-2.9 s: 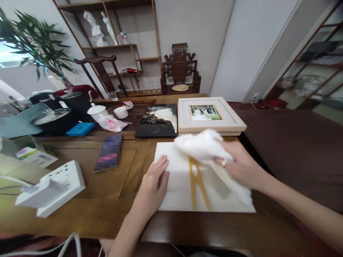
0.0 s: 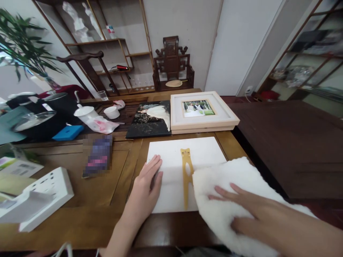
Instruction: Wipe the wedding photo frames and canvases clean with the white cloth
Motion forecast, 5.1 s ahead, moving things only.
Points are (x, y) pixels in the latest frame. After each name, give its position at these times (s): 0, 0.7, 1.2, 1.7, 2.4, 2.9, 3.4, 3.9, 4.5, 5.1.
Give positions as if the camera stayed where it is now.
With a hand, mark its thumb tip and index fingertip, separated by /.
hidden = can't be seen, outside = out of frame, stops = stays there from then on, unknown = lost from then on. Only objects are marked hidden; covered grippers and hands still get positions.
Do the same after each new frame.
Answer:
white cloth: (236, 203) (214, 170) (209, 150) (209, 159) (209, 171) (206, 157) (203, 182) (193, 151) (183, 196) (168, 146)
left hand: (162, 174)/(164, 161) (162, 173)/(163, 161) (161, 173)/(164, 161) (162, 173)/(164, 161) (161, 174)/(164, 161) (161, 174)/(164, 161) (160, 174)/(163, 161) (161, 173)/(163, 161) (150, 168)/(159, 158) (159, 173)/(166, 165)
right hand: (266, 239)/(225, 231) (230, 196)/(204, 192) (218, 170)/(198, 160) unknown

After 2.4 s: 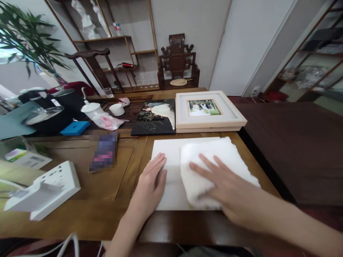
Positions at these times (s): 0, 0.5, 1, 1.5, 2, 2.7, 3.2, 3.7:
white cloth: (214, 171) (213, 156) (208, 182) (199, 150) (188, 195) (173, 144) (245, 172) (291, 144)
left hand: (166, 171)/(169, 159) (165, 171)/(169, 159) (165, 172)/(168, 159) (165, 170)/(168, 158) (156, 165)/(164, 155) (164, 171)/(171, 163) (164, 171)/(169, 162) (161, 170)/(164, 160)
right hand: (223, 198)/(198, 199) (217, 176)/(190, 163) (199, 211)/(188, 208) (200, 171)/(176, 157) (203, 235)/(189, 240) (167, 157)/(159, 159) (254, 199)/(227, 190) (288, 156)/(312, 167)

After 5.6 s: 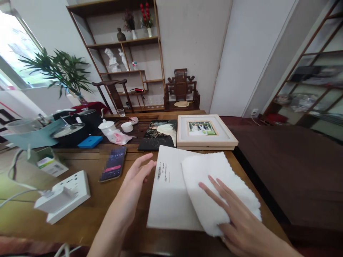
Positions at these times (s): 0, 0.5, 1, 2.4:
white cloth: (217, 189) (306, 180) hidden (235, 185)
white wedding portrait canvas with yellow stand: (185, 189) (235, 173) hidden (143, 125)
dark wedding photo canvas: (159, 134) (159, 134) (159, 134) (158, 143)
right hand: (224, 218)/(226, 231) (272, 198)/(270, 191) unknown

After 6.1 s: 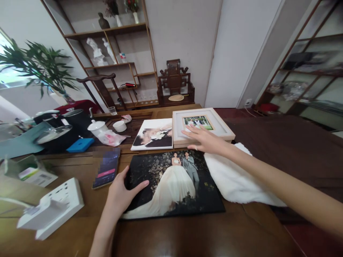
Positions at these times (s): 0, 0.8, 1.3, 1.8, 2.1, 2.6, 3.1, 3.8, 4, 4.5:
white cloth: (236, 178) (237, 163) (231, 160) (226, 158) (223, 157) (231, 201) (221, 165) (218, 159) (221, 170) (221, 166)
dark wedding photo canvas: (173, 183) (177, 185) (196, 186) (199, 184) stops
left hand: (146, 178)/(130, 166) (150, 179)/(135, 165) (168, 187)/(158, 166) (167, 177)/(167, 166) (168, 178)/(167, 166) (168, 177)/(167, 165) (168, 180)/(166, 166) (165, 179)/(164, 166) (161, 178)/(164, 165) (162, 178)/(166, 167)
right hand: (191, 148)/(184, 133) (238, 187)/(234, 190) unknown

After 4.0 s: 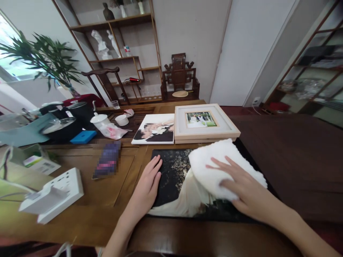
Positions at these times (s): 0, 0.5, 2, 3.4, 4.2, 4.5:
white cloth: (222, 168) (223, 164) (209, 206) (171, 151) (234, 197) (231, 177)
right hand: (238, 199)/(217, 195) (236, 190)/(214, 181) (224, 235)/(201, 230) (164, 155)/(158, 155) (242, 226)/(231, 229) (245, 207)/(228, 204)

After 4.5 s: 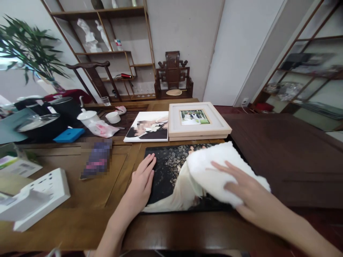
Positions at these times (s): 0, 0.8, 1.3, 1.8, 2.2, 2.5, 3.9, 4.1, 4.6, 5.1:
white cloth: (222, 171) (211, 156) (212, 202) (209, 154) (199, 187) (202, 149) (194, 179) (193, 153) (186, 215) (174, 153)
right hand: (235, 198)/(220, 196) (219, 180)/(204, 174) (224, 243)/(211, 248) (208, 173)/(193, 165) (218, 234)/(192, 225) (195, 165)/(185, 157) (201, 208)/(179, 198) (188, 175)/(172, 167) outside (158, 158)/(158, 157)

